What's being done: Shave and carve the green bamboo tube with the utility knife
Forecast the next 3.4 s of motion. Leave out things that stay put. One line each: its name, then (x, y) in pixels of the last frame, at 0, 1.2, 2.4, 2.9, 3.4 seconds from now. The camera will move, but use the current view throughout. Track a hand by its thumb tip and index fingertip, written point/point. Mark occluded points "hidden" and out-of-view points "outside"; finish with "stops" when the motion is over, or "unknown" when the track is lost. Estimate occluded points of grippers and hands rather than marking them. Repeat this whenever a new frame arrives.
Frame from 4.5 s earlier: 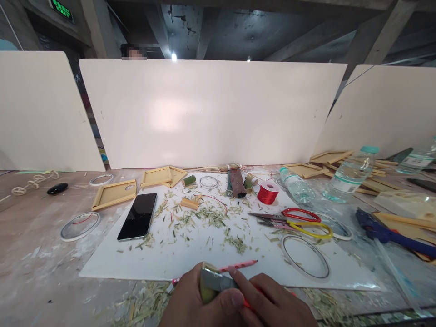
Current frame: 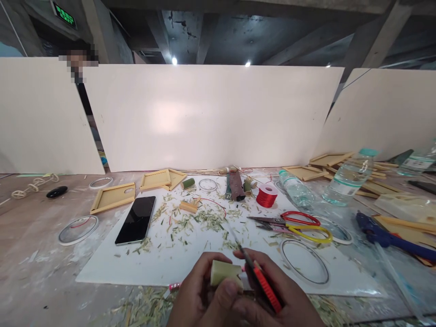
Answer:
green bamboo tube with pale shaved end: (225, 274) (215, 219) (207, 220) (205, 220) (205, 217)
red utility knife: (259, 274) (231, 211) (230, 209) (232, 221) (228, 224)
left hand: (235, 272)/(234, 267) (183, 210)/(185, 204) (217, 216)/(218, 221) (216, 225)/(213, 223) (216, 218)/(215, 221)
right hand: (233, 292)/(236, 256) (220, 211)/(223, 217) (223, 209)/(225, 208) (224, 201)/(223, 225) (222, 206)/(221, 233)

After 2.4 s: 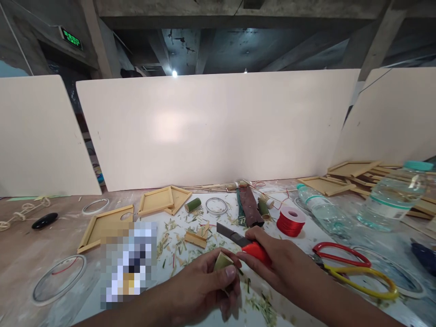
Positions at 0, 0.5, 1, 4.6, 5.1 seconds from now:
red utility knife: (251, 248) (257, 271) (253, 278) hidden hidden
left hand: (237, 267)/(236, 266) (237, 281)/(230, 269) (237, 272)/(234, 269) (236, 261)/(229, 273) (237, 262)/(227, 277)
right hand: (241, 249)/(242, 244) (243, 239)/(244, 275) (241, 247)/(243, 289) unknown

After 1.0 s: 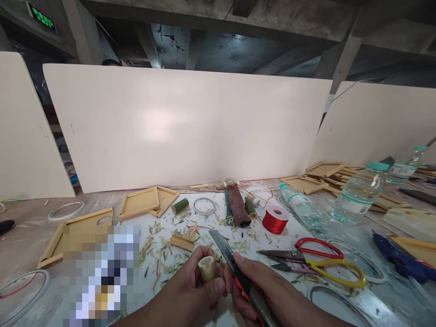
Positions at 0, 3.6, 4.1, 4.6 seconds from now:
red utility knife: (243, 282) hidden hidden (230, 287)
left hand: (227, 278)/(223, 274) (225, 265)/(217, 279) (226, 267)/(216, 283) (222, 266)/(216, 283)

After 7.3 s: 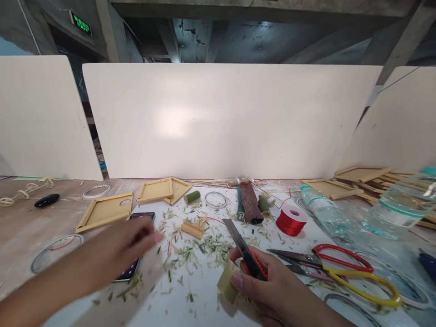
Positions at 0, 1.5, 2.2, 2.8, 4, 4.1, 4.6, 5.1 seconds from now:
green bamboo tube with pale shaved end: (230, 281) (220, 257) (219, 260) (216, 254) stops
red utility knife: (249, 256) (252, 249) (249, 260) (247, 270) (246, 271) (246, 272) (248, 260) (245, 264)
left hand: (164, 237)/(145, 253) (238, 264)/(234, 263) (243, 268)/(231, 272) (240, 268)/(232, 270) (240, 260)/(234, 271) (239, 259)/(233, 271) (234, 247)/(222, 267) (237, 257)/(223, 265)
right hand: (226, 267)/(229, 261) (248, 254)/(244, 235) (240, 261)/(234, 239) (233, 276)/(226, 270) (237, 278)/(221, 251) (240, 279)/(223, 250) (240, 263)/(231, 237) (245, 275)/(226, 242)

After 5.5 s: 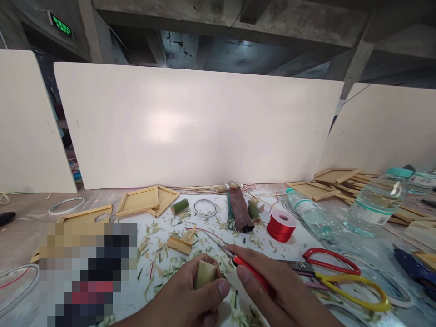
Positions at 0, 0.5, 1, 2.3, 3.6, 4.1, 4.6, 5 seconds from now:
green bamboo tube with pale shaved end: (205, 275) (205, 272) (204, 270) (200, 276) (199, 276) (196, 272) (200, 278) (200, 280)
red utility knife: (244, 266) (237, 294) (237, 293) (238, 286) (241, 274) (240, 274) (248, 245) (267, 257)
left hand: (231, 278)/(217, 280) (222, 287)/(218, 276) (228, 277)/(220, 275) (229, 268)/(215, 286) (213, 247)/(209, 286) (218, 251)/(209, 283) (202, 241)/(212, 277) (202, 239)/(211, 274)
right hand: (239, 270)/(224, 246) (235, 298)/(211, 269) (230, 301)/(211, 267) (232, 287)/(224, 256) (236, 280)/(229, 262) (237, 278)/(230, 260) (247, 249)/(235, 234) (254, 239)/(279, 268)

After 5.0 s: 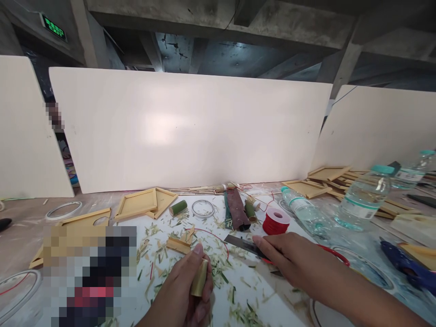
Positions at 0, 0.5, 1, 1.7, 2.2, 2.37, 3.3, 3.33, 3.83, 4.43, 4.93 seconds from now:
green bamboo tube with pale shaved end: (199, 277) (199, 272) (197, 268) (201, 274) (202, 271) (203, 272) (205, 273) (205, 272) (205, 278) (204, 279) (209, 285)
red utility knife: (262, 253) (252, 293) (260, 288) (268, 276) (248, 255) (250, 255) (239, 289) (239, 289) (244, 272) (247, 267) (249, 263)
left hand: (200, 238)/(210, 272) (226, 263)/(216, 273) (219, 253)/(210, 271) (229, 270)/(222, 276) (223, 268)/(220, 259) (220, 269)/(221, 269) (232, 276)/(220, 281) (232, 276)/(220, 281) (235, 288)/(223, 283) (226, 269)/(219, 290) (235, 299)/(217, 298)
right hand: (250, 236)/(274, 263) (231, 261)/(243, 294) (240, 259)/(253, 293) (238, 235)/(241, 265) (234, 248)/(241, 270) (242, 251)/(242, 265) (233, 298)/(221, 285) (234, 298)/(220, 284) (238, 276)/(224, 258) (245, 274)/(230, 248) (247, 265)/(232, 244)

